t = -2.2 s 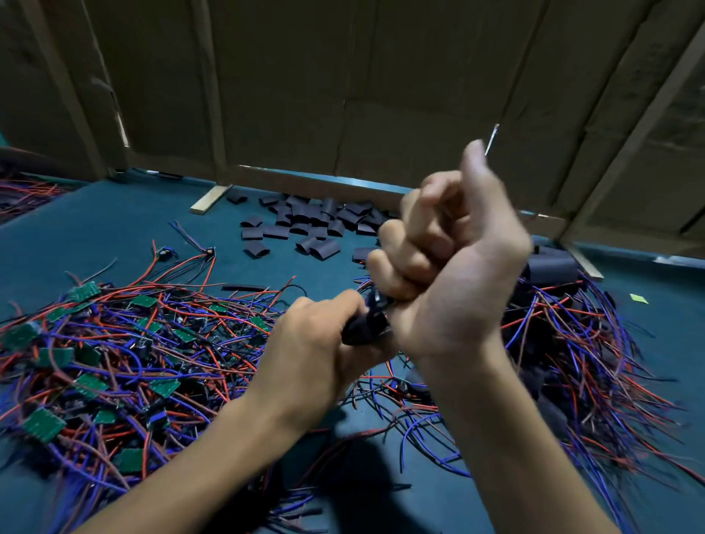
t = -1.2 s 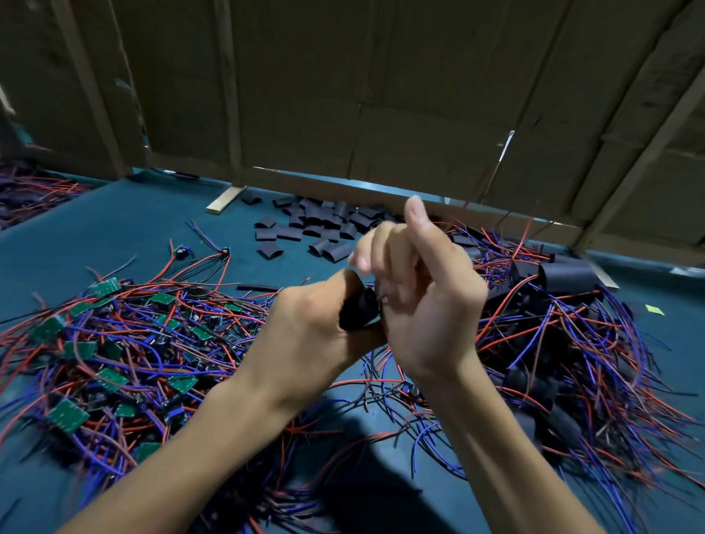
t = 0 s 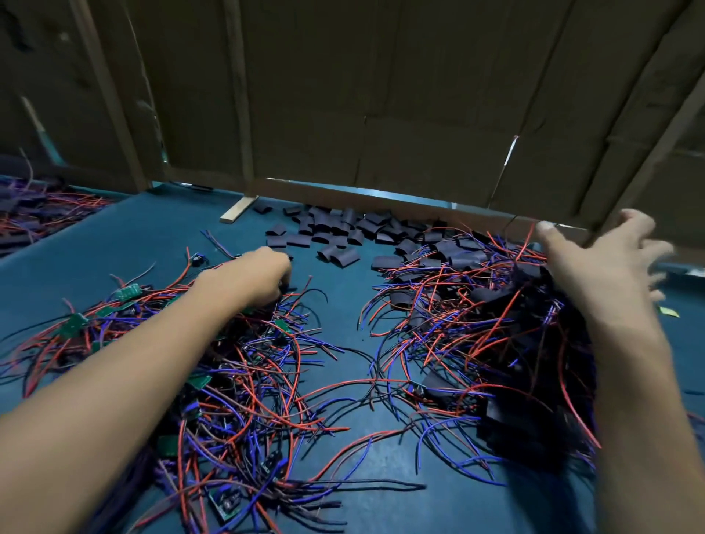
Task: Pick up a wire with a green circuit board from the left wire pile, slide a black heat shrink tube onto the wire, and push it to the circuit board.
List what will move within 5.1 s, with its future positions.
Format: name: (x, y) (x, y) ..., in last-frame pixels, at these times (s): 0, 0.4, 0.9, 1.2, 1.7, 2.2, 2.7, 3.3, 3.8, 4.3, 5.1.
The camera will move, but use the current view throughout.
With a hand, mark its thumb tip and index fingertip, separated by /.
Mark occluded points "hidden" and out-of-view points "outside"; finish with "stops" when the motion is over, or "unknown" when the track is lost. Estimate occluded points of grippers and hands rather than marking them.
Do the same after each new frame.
black heat shrink tube: (508, 313) (552, 331) (620, 359) stops
green circuit board with wires: hidden hidden (318, 279) (374, 215) (499, 276) (527, 257) (541, 263) (493, 244) (457, 230) (413, 238) (584, 265)
black heat shrink tube: (346, 258) (346, 258) (346, 258) (346, 258) (346, 258) (343, 272) (433, 221) (404, 219) (343, 217) (393, 237) (578, 260)
left hand: (270, 289)/(278, 287) (314, 281)/(306, 281) (331, 298)/(312, 284) (394, 181)/(391, 212) (381, 226)/(377, 231) (357, 277)/(344, 255) (441, 249)/(453, 214) (408, 249)/(423, 220) (354, 239)/(366, 207) (402, 256)/(423, 211) (268, 329)/(259, 317)
right hand: (541, 224)/(613, 218) (554, 161)/(605, 144) (424, 216)/(417, 241) (405, 266)/(399, 227) (602, 156)/(550, 222) (588, 120)/(489, 166) (519, 157)/(471, 184) (431, 218)/(426, 224) (478, 224)/(460, 223) (416, 235)/(423, 234) (605, 290)/(599, 294)

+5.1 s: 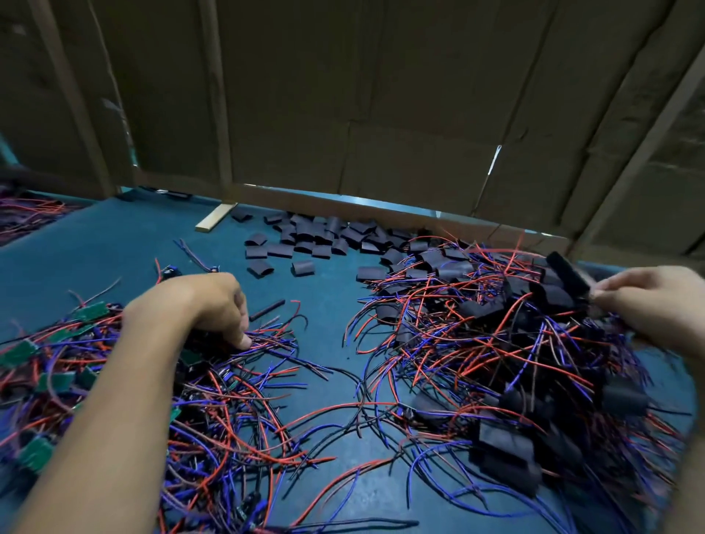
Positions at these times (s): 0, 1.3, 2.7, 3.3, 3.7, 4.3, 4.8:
green circuit board with wires: hidden (465, 250) (588, 249) (575, 263) hidden hidden hidden
black heat shrink tube: (303, 268) (303, 268) (390, 259) (408, 252) hidden hidden hidden
left hand: (247, 348)/(237, 336) (310, 191)/(314, 196) (385, 281)/(404, 224) (407, 277)/(428, 235) unknown
right hand: (594, 304)/(589, 309) (447, 190)/(411, 224) (544, 190)/(541, 222) (524, 221)/(534, 246) unknown

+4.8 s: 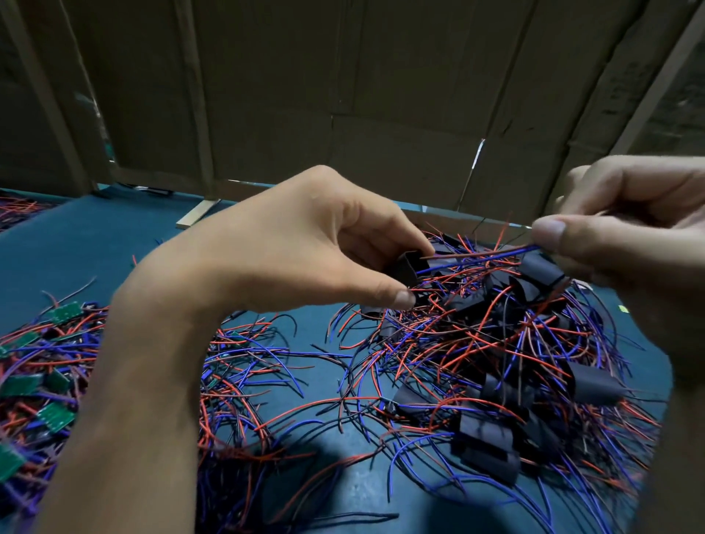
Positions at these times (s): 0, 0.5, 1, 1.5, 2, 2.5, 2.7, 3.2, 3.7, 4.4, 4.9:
green circuit board with wires: hidden (473, 238) (484, 235) (488, 228) (450, 236) (411, 238) (405, 227) (399, 231) (388, 232) hidden hidden
black heat shrink tube: hidden (364, 241) (407, 240) (418, 234) (382, 234) (366, 224) (361, 224) (365, 225) (369, 232) (543, 277) (543, 277)

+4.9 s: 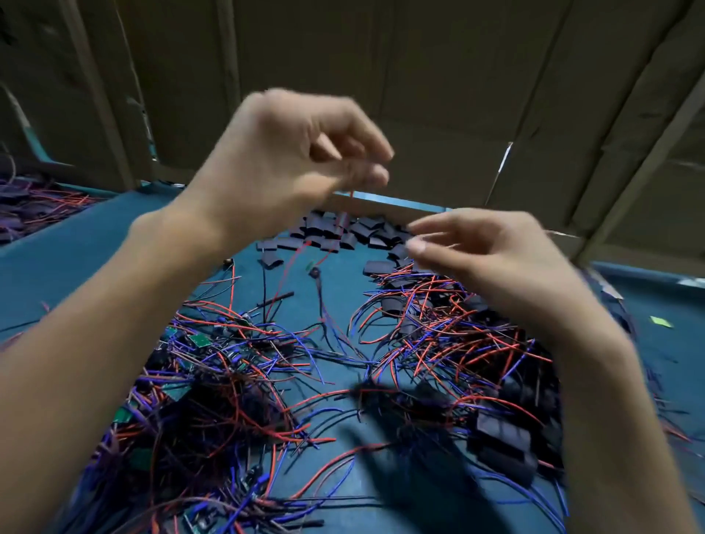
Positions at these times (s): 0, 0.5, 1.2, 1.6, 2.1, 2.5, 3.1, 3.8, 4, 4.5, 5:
green circuit board with wires: (315, 271) (379, 231) (364, 232) (442, 231) (569, 238) (548, 247) (589, 222) (607, 230) (617, 234) (479, 241) (402, 244)
black heat shrink tube: (379, 268) (379, 268) (379, 268) (379, 268) (377, 276) (365, 283) (430, 247) (406, 242) (401, 239) (413, 249) (344, 225)
left hand: (382, 171)/(381, 154) (388, 30)/(390, 38) (343, 230)/(362, 227) (442, 200)/(444, 168) (367, 277)/(383, 271) (365, 296)/(364, 259) (419, 281)/(448, 231) (395, 278)/(424, 225) (393, 274)/(419, 224) (420, 281)/(452, 225) (354, 242)/(374, 225)
right hand: (409, 250)/(409, 235) (392, 245)/(380, 233) (448, 235)/(449, 245) (439, 201)/(404, 224) (528, 188)/(498, 210) (503, 187)/(486, 219) (557, 180)/(556, 203) (578, 181)/(594, 221) (572, 189)/(612, 229) (448, 231)/(452, 258) (410, 258)/(427, 280)

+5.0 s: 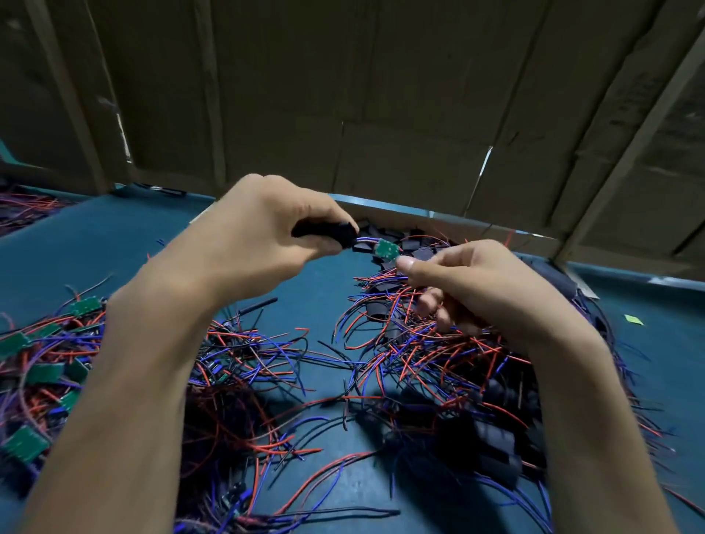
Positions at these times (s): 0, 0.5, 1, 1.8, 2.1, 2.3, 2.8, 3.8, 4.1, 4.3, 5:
green circuit board with wires: (386, 250) (380, 247) (451, 230) hidden hidden hidden hidden hidden hidden hidden hidden
black heat shrink tube: (326, 231) (348, 250) (436, 230) (495, 290) hidden hidden hidden hidden hidden hidden hidden
bunch of black heat shrink tubes: (342, 235) (342, 235) (342, 235) (342, 235) (342, 235) (364, 222) (349, 296) (316, 300) (315, 312) stops
left hand: (337, 248)/(357, 231) (360, 275)/(384, 228) (365, 214)/(363, 196) (348, 245)/(320, 204) (374, 232)/(335, 202) (394, 235)/(361, 205) (354, 285)/(359, 282) (333, 256)/(324, 271) (329, 240)/(321, 245) (244, 289)/(217, 265) (272, 315)/(252, 317)
right hand: (394, 264)/(412, 285) (393, 246)/(390, 258) (463, 215)/(462, 231) (557, 191)/(543, 205) (547, 187)/(529, 191) (533, 176)/(518, 174) (472, 189)/(468, 208) (568, 138)/(537, 157) (547, 155)/(526, 177) (594, 130)/(556, 165) (316, 327)/(320, 300)

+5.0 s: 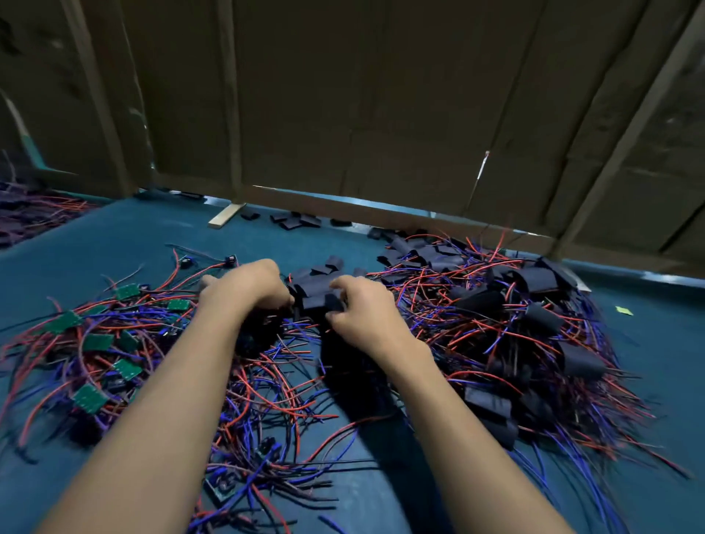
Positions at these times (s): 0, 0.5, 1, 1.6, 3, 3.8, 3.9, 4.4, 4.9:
green circuit board with wires: hidden (320, 240) hidden hidden (320, 279) (326, 298) (334, 306) (375, 259) (396, 231)
black heat shrink tube: (335, 299) (389, 271) (480, 224) (465, 233) (439, 242) (420, 238) (423, 240) (449, 244) (415, 237)
left hand: (290, 302)/(272, 304) (338, 205)/(349, 214) (384, 193)/(386, 211) (384, 191)/(387, 206) (410, 205)/(410, 228) (405, 238)/(414, 199) (412, 247)/(420, 201) (371, 264)/(374, 261) (391, 228)/(400, 231)
right hand: (331, 311)/(333, 288) (372, 279)/(389, 246) (466, 254)/(474, 203) (453, 265)/(456, 229) (424, 267)/(427, 242) (403, 254)/(412, 245) (409, 248)/(418, 245) (435, 265)/(440, 244) (395, 258)/(405, 225)

